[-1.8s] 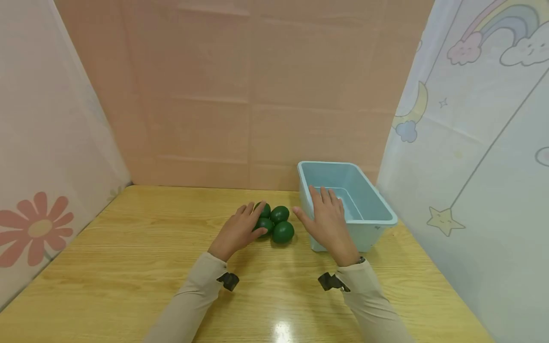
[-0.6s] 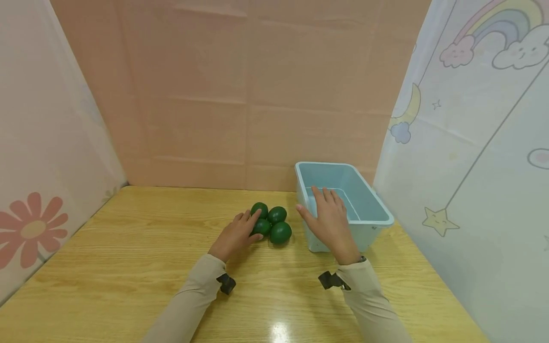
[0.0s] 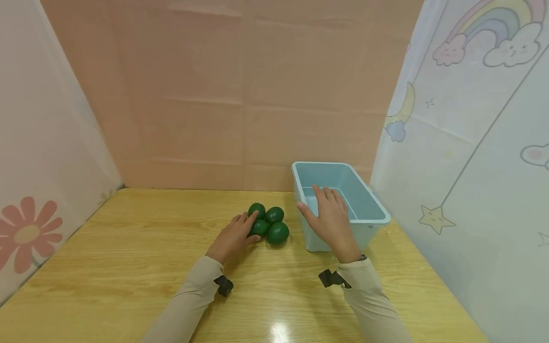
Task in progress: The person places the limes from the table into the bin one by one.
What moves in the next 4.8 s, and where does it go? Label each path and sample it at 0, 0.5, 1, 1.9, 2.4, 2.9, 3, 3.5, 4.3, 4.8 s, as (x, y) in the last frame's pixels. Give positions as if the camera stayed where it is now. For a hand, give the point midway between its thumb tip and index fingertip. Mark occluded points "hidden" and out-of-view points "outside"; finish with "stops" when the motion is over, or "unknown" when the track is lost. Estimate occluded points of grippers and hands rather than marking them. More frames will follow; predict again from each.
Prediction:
right hand: (311, 196) (314, 196) (317, 196) (325, 193) unknown

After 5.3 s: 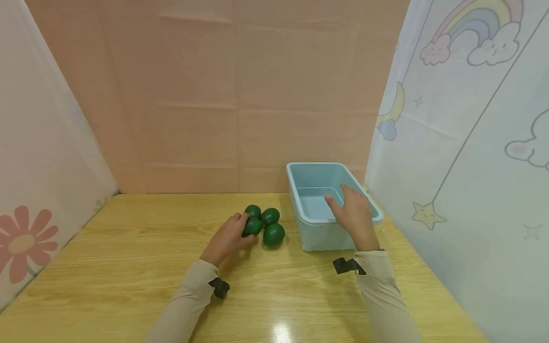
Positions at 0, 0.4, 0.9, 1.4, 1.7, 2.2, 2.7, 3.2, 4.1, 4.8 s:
dark green lime: (252, 226) (254, 223) (254, 221) (256, 219) (258, 218) (259, 215) (261, 214) (264, 213) (269, 209) (270, 208)
left hand: (255, 229) (257, 226) (257, 223) (258, 221) (260, 220) (262, 217) (264, 217) (266, 215) (272, 211) (273, 209)
right hand: (340, 191) (341, 191) (343, 191) (349, 191) (352, 190) (354, 191) (358, 195) stops

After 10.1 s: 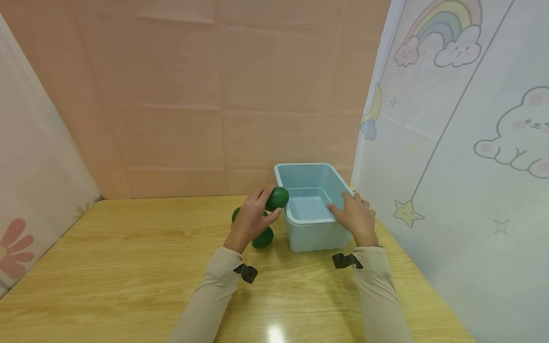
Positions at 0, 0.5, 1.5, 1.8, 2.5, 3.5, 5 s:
dark green lime: (278, 198) (284, 200) (299, 205) (302, 208) (313, 225) stops
left hand: (282, 199) (286, 199) (303, 203) (308, 206) (305, 209) (293, 212) (283, 209)

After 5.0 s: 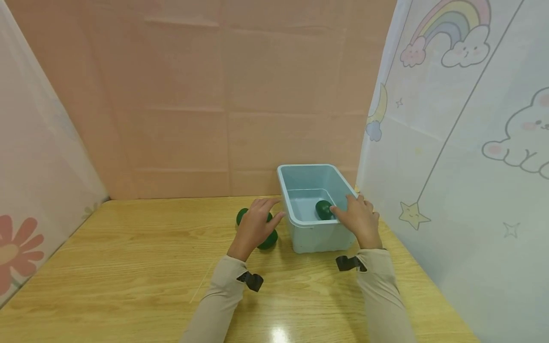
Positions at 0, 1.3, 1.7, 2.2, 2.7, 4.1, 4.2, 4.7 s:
left hand: (286, 209) (274, 224) (273, 225) (273, 225) (272, 227) (272, 236) stops

